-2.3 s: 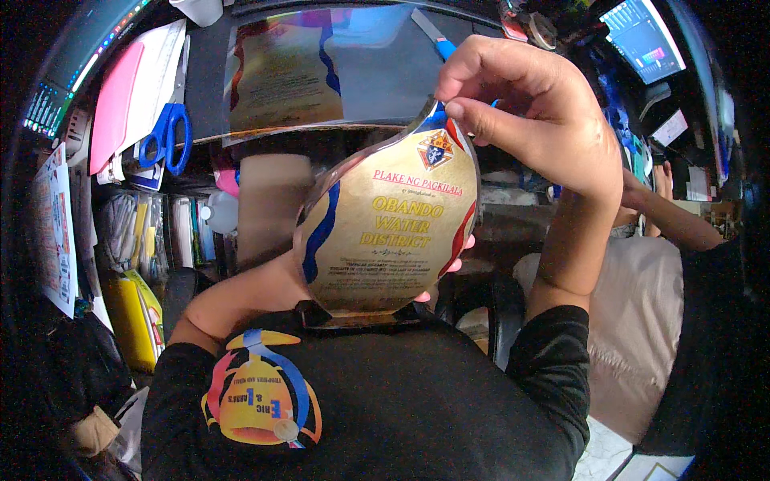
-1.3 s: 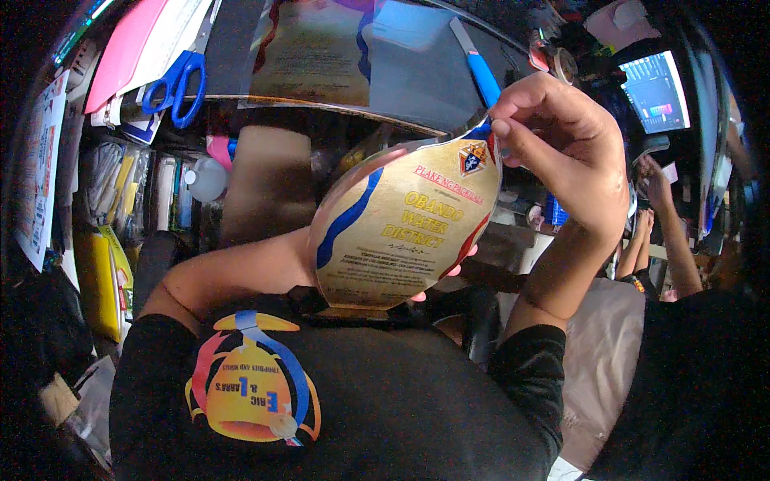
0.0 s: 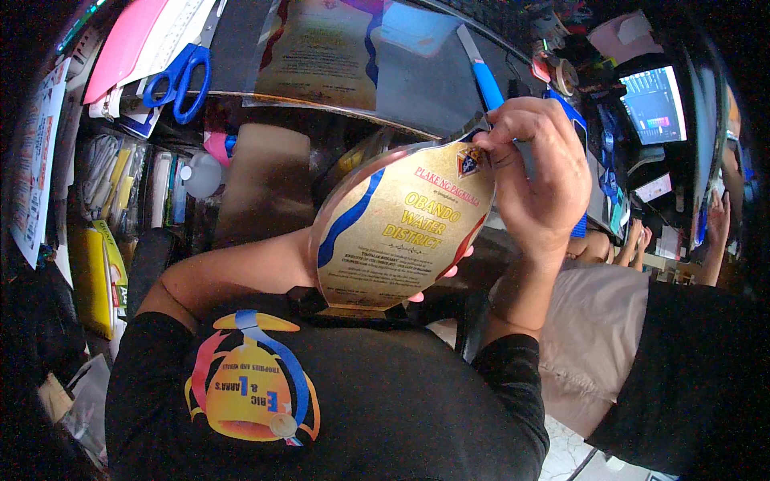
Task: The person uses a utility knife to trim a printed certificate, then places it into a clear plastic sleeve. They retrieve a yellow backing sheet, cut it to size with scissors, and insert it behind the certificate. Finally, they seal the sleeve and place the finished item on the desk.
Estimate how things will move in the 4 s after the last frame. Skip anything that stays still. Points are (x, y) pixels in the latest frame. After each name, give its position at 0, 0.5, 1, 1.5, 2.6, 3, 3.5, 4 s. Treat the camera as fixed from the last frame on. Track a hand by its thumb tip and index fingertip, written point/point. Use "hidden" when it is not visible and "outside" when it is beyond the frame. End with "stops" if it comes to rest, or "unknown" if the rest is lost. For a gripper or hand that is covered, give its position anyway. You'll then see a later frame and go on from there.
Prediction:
clear glass plaque with black base: hidden (394, 213) (387, 208) (375, 201) (312, 193) (323, 202) (368, 170) (594, 41)
gold teardrop-shaped printed sticker: (403, 225) (393, 207) (385, 207) (349, 230) (477, 255) (398, 234) (442, 240) (442, 240)
right hand: (487, 138)/(501, 130) (469, 166)/(486, 138) (450, 168)/(457, 162) (403, 257)/(399, 237) (511, 204)/(518, 182) (420, 199)/(442, 181) (395, 211)/(361, 208) (576, 67)/(576, 56)

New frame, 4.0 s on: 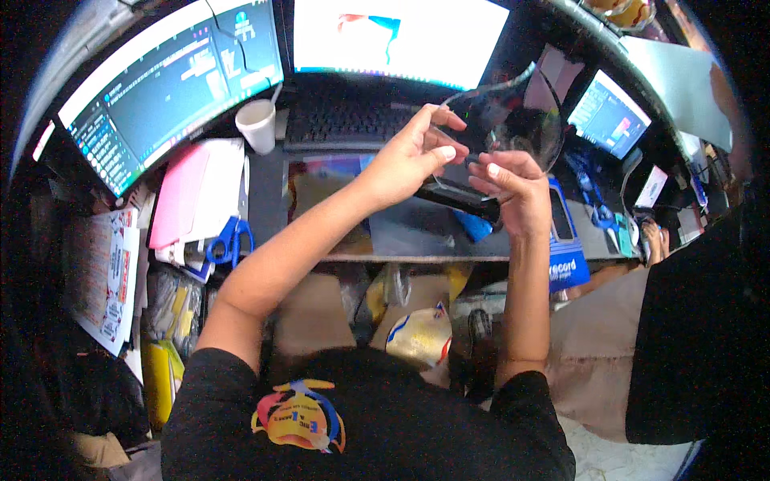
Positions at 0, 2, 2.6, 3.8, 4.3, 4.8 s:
clear glass plaque with black base: (496, 138) hidden hidden outside outside (265, 40)
blue utility knife: (474, 224) (474, 224) (472, 204) (529, 126) (504, 200) (485, 208)
left hand: (461, 150)/(461, 124) outside outside unknown
right hand: (493, 167)/(494, 154) (496, 137)/(507, 118) (475, 230)/(492, 213) (533, 129)/(526, 148) (491, 233)/(510, 185) (487, 238)/(491, 190)

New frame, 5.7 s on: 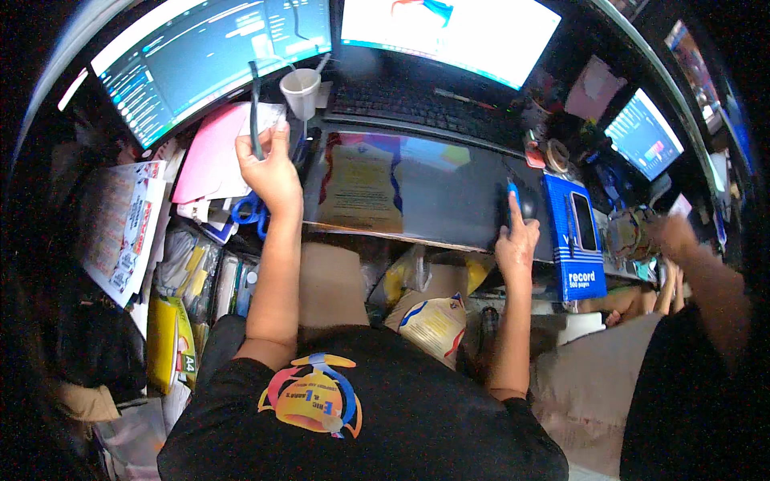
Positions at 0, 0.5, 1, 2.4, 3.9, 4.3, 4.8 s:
clear glass plaque with black base: (274, 114) (278, 117) (284, 128) stops
blue utility knife: (513, 195) (543, 150) hidden hidden hidden hidden hidden
left hand: (281, 124)/(268, 137) (284, 133)/(274, 140) (286, 185)/(251, 172) (186, 349)/(170, 336) (188, 286)/(186, 281) (191, 282)/(187, 280) (182, 279)/(182, 281)
right hand: (508, 233)/(514, 193) (546, 165)/(552, 154) (570, 90)/(572, 89) (241, 287)/(239, 286) (204, 263)/(206, 265) (200, 258)/(198, 267) (198, 261)/(196, 268)

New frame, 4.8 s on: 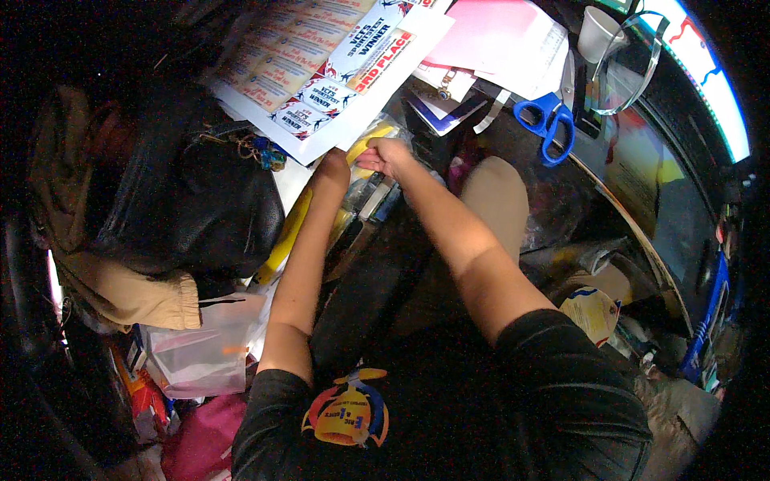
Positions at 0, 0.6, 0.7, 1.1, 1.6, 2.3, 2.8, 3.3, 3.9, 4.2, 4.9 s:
transparent printed certificate film: (628, 156) (628, 156) (628, 156) (628, 156) (628, 156) (661, 185) stops
yellow backing sheet: (365, 144) (385, 156) (401, 162) (483, 212) (536, 254) (620, 267) (630, 201) (644, 198) stops
blue-handled scissors: (551, 113) (551, 113) (551, 113) (551, 113) (551, 113) (551, 113) (551, 113) (551, 113) (551, 113) (536, 118) (541, 264)
left hand: (343, 151)/(339, 153) (348, 152)/(340, 142) (347, 152)/(339, 141) (421, 216)/(419, 209) (500, 265)/(502, 249) (612, 235)/(603, 224) (623, 155)/(616, 134) (580, 251)/(568, 261) (596, 181)/(571, 162) (562, 130)/(523, 94) (554, 266)/(546, 259)
right hand: (369, 139)/(362, 145) (399, 156)/(402, 160) (427, 167)/(429, 172) (536, 243)/(530, 250) (618, 289)/(621, 287) (704, 307)/(710, 292) (656, 308)/(659, 290) (657, 317)/(673, 299) (636, 295)/(638, 287) (594, 253)/(592, 240) (552, 277)/(563, 252)

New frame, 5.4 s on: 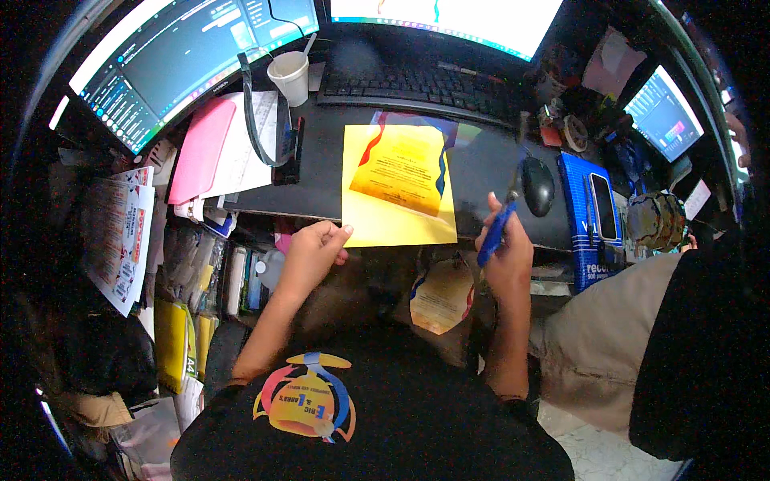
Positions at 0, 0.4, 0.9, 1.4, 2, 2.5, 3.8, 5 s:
transparent printed certificate film: (403, 164) (403, 164) (403, 164) (389, 204) (386, 194) (371, 156) (379, 166) (383, 177)
blue-handled scissors: (505, 214) (463, 235) (472, 247) (483, 250) (482, 242) (465, 323) (451, 291) (447, 260)
left hand: (346, 229)/(338, 243) (328, 229)/(327, 241) (325, 227)/(331, 232) (329, 201)/(342, 204) (336, 170)/(344, 157) (312, 133)/(315, 118) (306, 140)/(311, 119) (322, 152)/(328, 132)
right hand: (483, 235)/(491, 208) (480, 248)/(481, 230) (479, 256)/(481, 244) (482, 260)/(484, 243) (483, 270)/(491, 256) (456, 363)/(456, 334) (456, 326)/(437, 317) (458, 291)/(430, 287)

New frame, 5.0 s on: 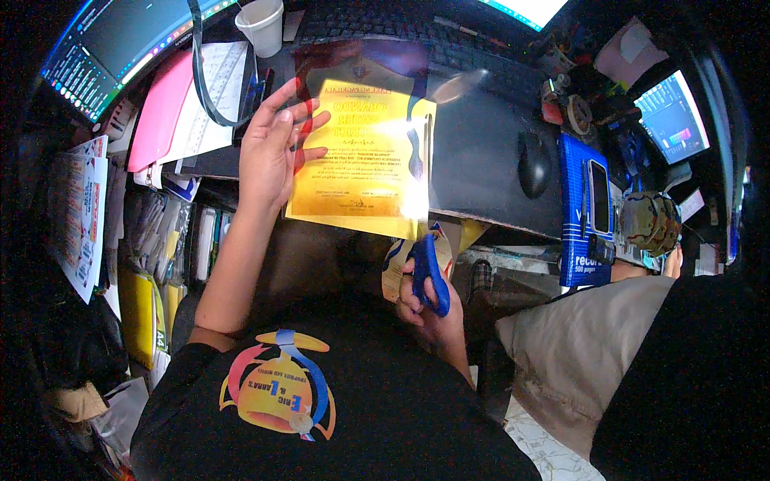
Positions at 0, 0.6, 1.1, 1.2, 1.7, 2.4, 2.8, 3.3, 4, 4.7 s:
transparent printed certificate film: (359, 138) (359, 148) (358, 145) (361, 145) (358, 135) (355, 134) (351, 141) (346, 147) (344, 144) (319, 156)
blue-handled scissors: (425, 238) (428, 202) (427, 190) (431, 182) (426, 167) (420, 153) (497, 167) (523, 212) (525, 195) (525, 195)
clear plastic film offcut: hidden hidden hidden (480, 155) (472, 150) hidden hidden (457, 151) (457, 151) (263, 233)
left hand: (288, 109)/(298, 85) (303, 120)/(305, 98) (301, 120)/(302, 93) (302, 121)/(305, 92) (298, 117)/(304, 87) (304, 118)/(305, 93) (300, 121)/(297, 96) (292, 115)/(291, 93) (288, 119)/(284, 89) (203, 195)/(270, 179)
right hand: (435, 276)/(404, 266) (436, 245)/(405, 237) (436, 227)/(404, 223) (440, 215)/(404, 211) (429, 196)/(413, 206) (424, 180)/(399, 185) (501, 211)/(470, 202) (511, 246)/(527, 236) (472, 228)/(488, 182) (333, 314)/(305, 306)

